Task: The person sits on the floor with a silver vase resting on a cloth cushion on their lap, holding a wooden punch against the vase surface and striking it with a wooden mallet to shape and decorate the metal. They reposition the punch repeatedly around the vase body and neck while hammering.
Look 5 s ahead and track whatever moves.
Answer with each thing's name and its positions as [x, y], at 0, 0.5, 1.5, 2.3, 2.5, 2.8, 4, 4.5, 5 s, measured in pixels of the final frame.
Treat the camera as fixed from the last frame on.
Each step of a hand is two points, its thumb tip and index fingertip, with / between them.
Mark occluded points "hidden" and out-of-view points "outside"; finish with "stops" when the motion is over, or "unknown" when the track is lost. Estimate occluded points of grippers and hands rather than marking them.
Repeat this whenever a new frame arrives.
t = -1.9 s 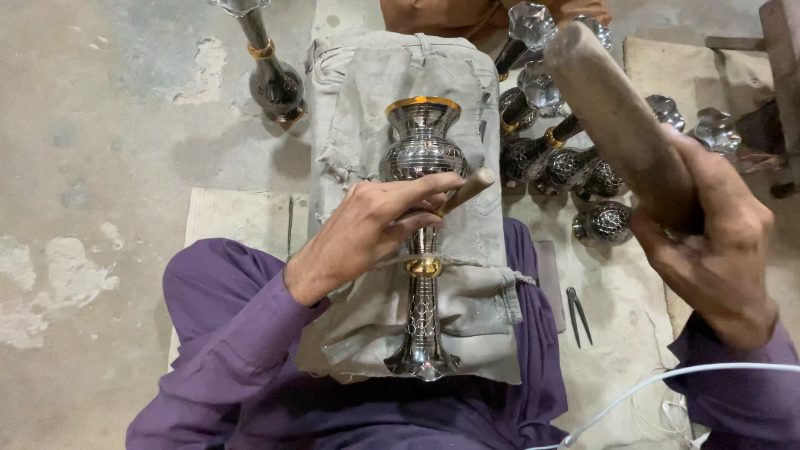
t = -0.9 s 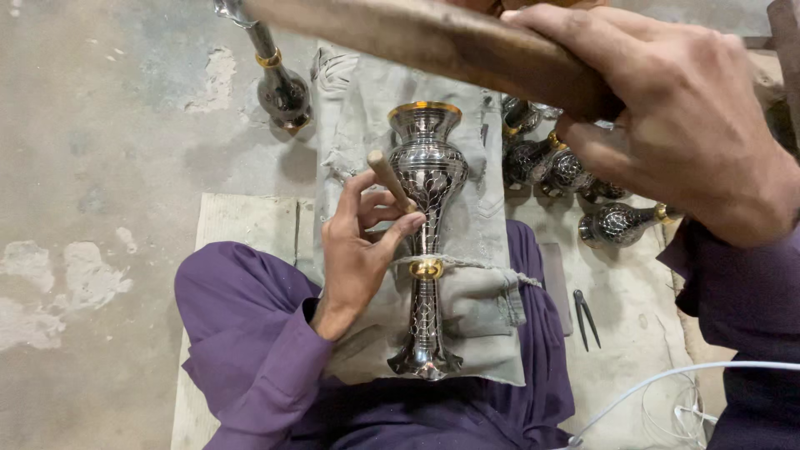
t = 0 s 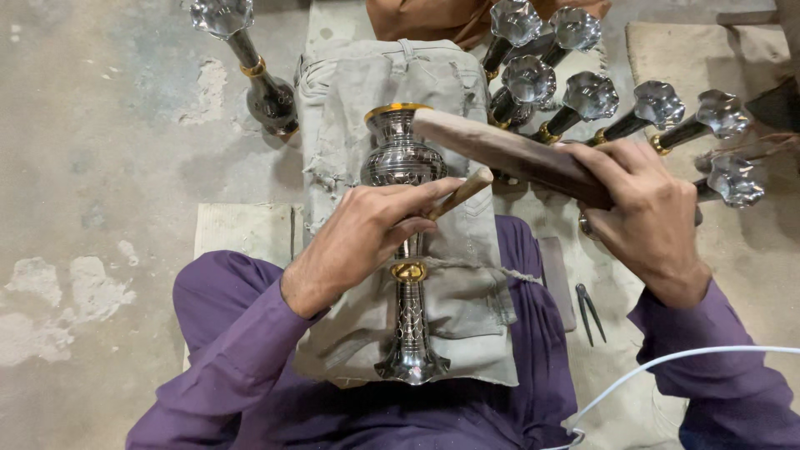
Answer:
wooden mallet: [538, 162] [549, 195] [552, 205] [418, 53] [429, 54] [555, 119] [468, 120] [441, 119] [477, 122]
wooden punch: [460, 194] [465, 209] [469, 231] [322, 204] [358, 181] [394, 177] [397, 173] [381, 182] [402, 183]
left hand: [435, 229]/[461, 175] [431, 234]/[468, 191] [433, 242]/[476, 212] [344, 244]/[322, 193] [376, 225]/[354, 172] [408, 217]/[390, 162] [407, 208]/[390, 158] [401, 214]/[369, 170] [411, 214]/[394, 166]
right hand: [588, 196]/[570, 148] [585, 211]/[591, 188] [589, 221]/[595, 209] [416, 119]/[423, 66] [425, 128]/[443, 83] [471, 193]/[491, 178] [545, 153]/[514, 81] [525, 152]/[489, 63] [583, 178]/[545, 90]

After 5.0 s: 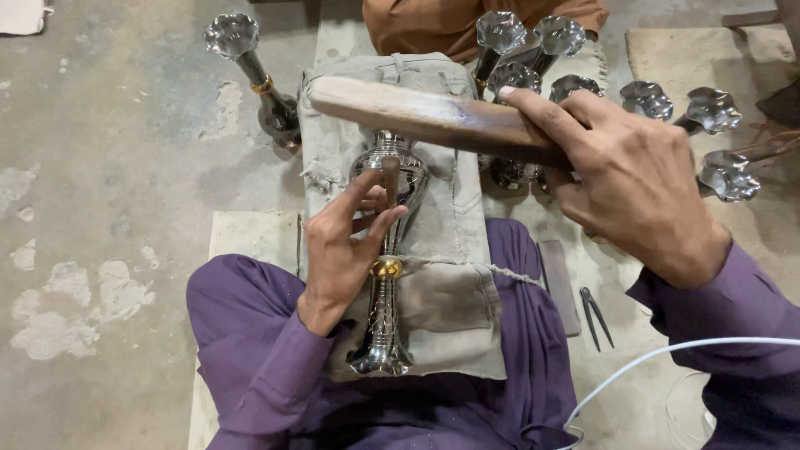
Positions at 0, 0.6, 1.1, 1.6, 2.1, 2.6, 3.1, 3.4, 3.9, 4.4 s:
wooden mallet: [456, 122] [466, 125] [512, 113] [617, 158] [564, 222] [491, 181] [460, 133] [461, 93] [532, 99] [603, 170]
wooden punch: [390, 183] [401, 182] [419, 177] [464, 199] [470, 225] [385, 183] [394, 185] [399, 186] [421, 182] [455, 206]
left hand: [401, 212]/[382, 166] [401, 213]/[390, 165] [411, 214]/[413, 161] [417, 214]/[462, 183] [413, 219]/[464, 204] [396, 217]/[375, 174] [403, 218]/[385, 175] [399, 219]/[388, 173] [409, 223]/[408, 170] [410, 227]/[453, 190]
right hand: [561, 172]/[515, 89] [541, 155]/[523, 90] [539, 178]/[549, 107] [550, 234]/[574, 190] [529, 252]/[549, 231] [544, 219]/[524, 163] [540, 152]/[507, 98] [517, 157]/[509, 78] [535, 176]/[545, 132] [543, 234]/[559, 212]

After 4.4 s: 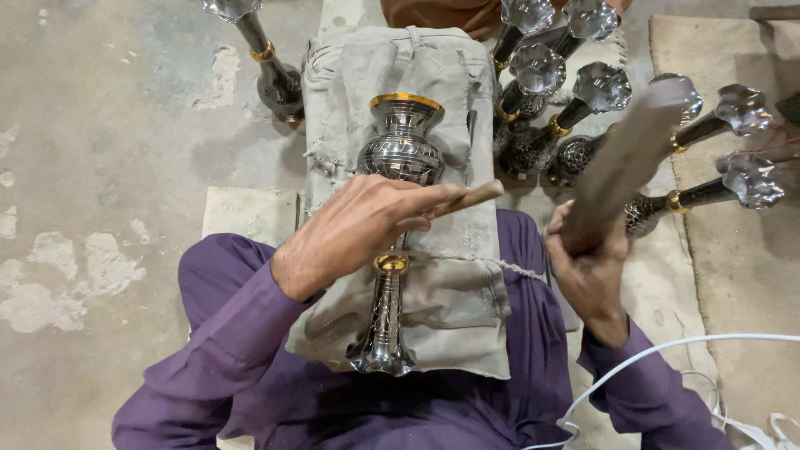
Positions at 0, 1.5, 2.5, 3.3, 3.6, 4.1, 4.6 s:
wooden mallet: [622, 169] [568, 74] [490, 75] [453, 103] [490, 143] [514, 177] [524, 160]
wooden punch: [466, 199] [431, 170] [409, 172] [399, 176] [415, 183] [436, 199] [425, 186]
left hand: [417, 218]/[466, 182] [410, 210]/[419, 155] [411, 212]/[399, 159] [407, 214]/[391, 166] [408, 214]/[404, 164] [417, 230]/[439, 174] [408, 223]/[419, 169]
right hand: [553, 232]/[572, 210] [591, 161]/[591, 84] [576, 124]/[555, 43] [557, 154]/[504, 63] [585, 181]/[537, 104] [584, 204]/[577, 157] [583, 216]/[570, 147]

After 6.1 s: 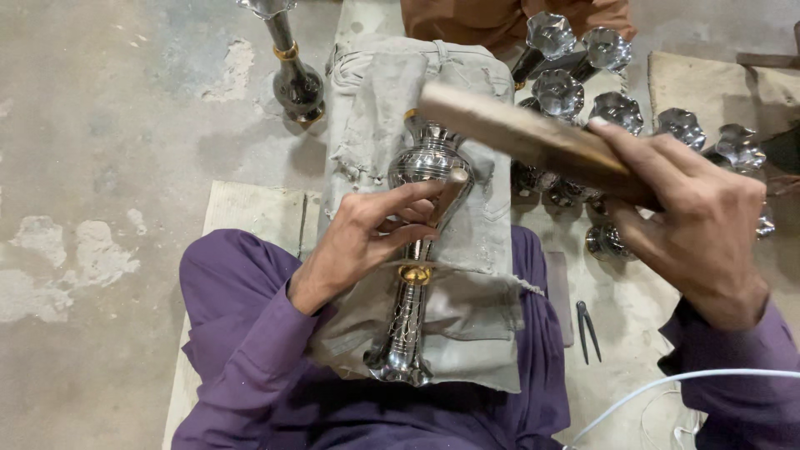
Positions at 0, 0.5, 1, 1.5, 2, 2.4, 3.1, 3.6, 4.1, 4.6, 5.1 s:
wooden mallet: [550, 145] [528, 73] [480, 77] [465, 63] [581, 134] [535, 150] [507, 142] [508, 153] [470, 111] [455, 130] [490, 125]
wooden punch: [448, 198] [387, 203] [362, 194] [372, 183] [386, 183] [402, 184] [394, 191] [382, 201] [377, 198] [386, 196] [398, 199]
left hand: [428, 238]/[442, 182] [400, 235]/[385, 184] [382, 232]/[364, 182] [390, 223]/[368, 172] [405, 219]/[384, 173] [413, 222]/[400, 174] [417, 224]/[390, 182] [409, 225]/[376, 188] [409, 220]/[373, 187] [413, 222]/[384, 185] [416, 225]/[387, 179]
right hand: [613, 182]/[603, 122] [528, 150]/[551, 113] [457, 121]/[460, 82] [448, 133]/[472, 89] [512, 226]/[524, 209] [574, 209]/[576, 140] [581, 170]/[529, 95] [586, 173]/[526, 102] [574, 153]/[529, 74] [560, 151]/[511, 88] [603, 173]/[570, 92]

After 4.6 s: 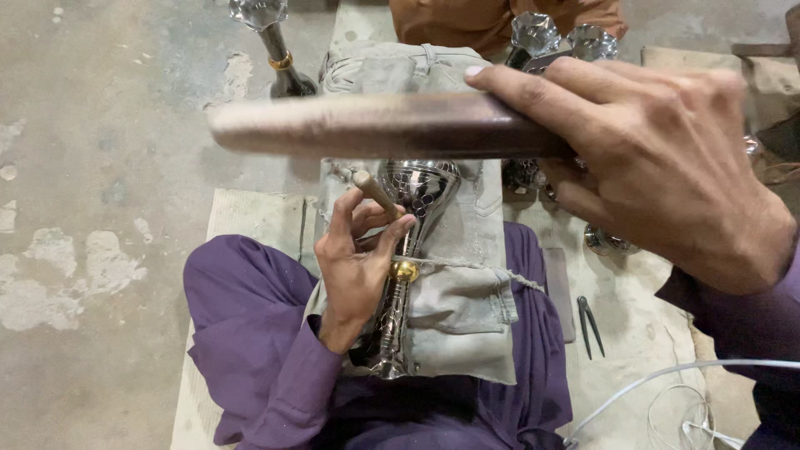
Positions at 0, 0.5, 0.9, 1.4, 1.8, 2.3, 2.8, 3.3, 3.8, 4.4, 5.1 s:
wooden mallet: [438, 126] [472, 120] [493, 156] [506, 156] [525, 200] [533, 222] [508, 174] [468, 103] [474, 126] [479, 159] [507, 158]
wooden punch: [378, 195] [389, 197] [409, 198] [440, 190] [471, 216] [485, 232] [404, 179] [404, 181] [403, 191] [412, 200] [445, 188]
left hand: [406, 220]/[375, 184] [409, 222]/[378, 178] [415, 222]/[399, 177] [427, 229]/[434, 176] [426, 236]/[472, 201] [425, 228]/[484, 214] [410, 217]/[399, 164] [410, 218]/[394, 168] [415, 218]/[397, 174] [415, 220]/[406, 177] [430, 220]/[439, 169]
right hand: [540, 142]/[487, 83] [585, 162]/[545, 84] [561, 168]/[536, 113] [563, 190]/[562, 143] [559, 227]/[574, 208] [542, 249]/[553, 227] [564, 215]/[553, 154] [572, 173]/[536, 93] [576, 178]/[539, 98] [557, 171]/[548, 110] [565, 190]/[573, 144]

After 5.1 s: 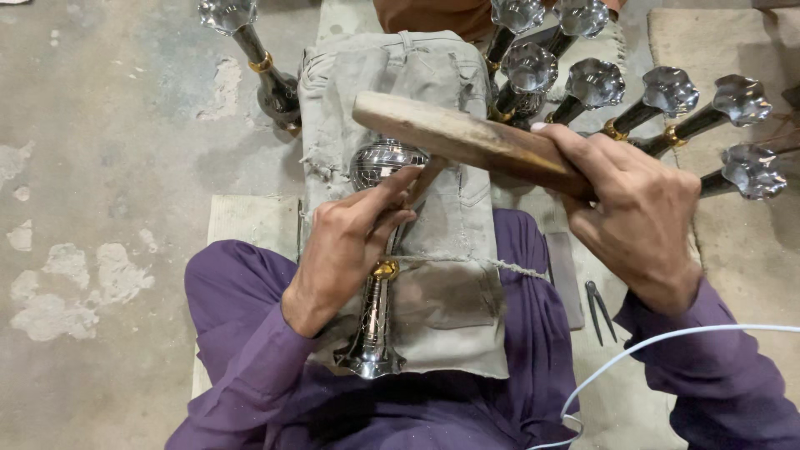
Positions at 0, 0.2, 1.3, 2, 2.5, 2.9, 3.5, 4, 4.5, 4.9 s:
wooden mallet: [488, 145] [550, 115] [497, 173] [501, 106] [452, 98] [452, 185] [475, 152] [461, 133] [447, 148] [450, 130]
wooden punch: [424, 181] [436, 181] [441, 191] [417, 182] [392, 201] [387, 222] [384, 202] [392, 193] [397, 193] [401, 191]
left hand: [412, 215]/[415, 163] [415, 218]/[432, 164] [411, 227]/[435, 175] [404, 221]/[406, 170] [395, 227]/[380, 186] [396, 231]/[381, 201] [392, 217]/[374, 181] [396, 214]/[379, 176] [397, 215]/[383, 176] [397, 216]/[388, 174]
right hand: [551, 175]/[553, 125] [549, 194]/[555, 151] [543, 222]/[542, 170] [542, 180]/[534, 129] [510, 166]/[513, 106] [537, 171]/[512, 130] [558, 177]/[550, 130] [537, 167]/[528, 109] [532, 151]/[514, 103] [531, 161]/[516, 121]

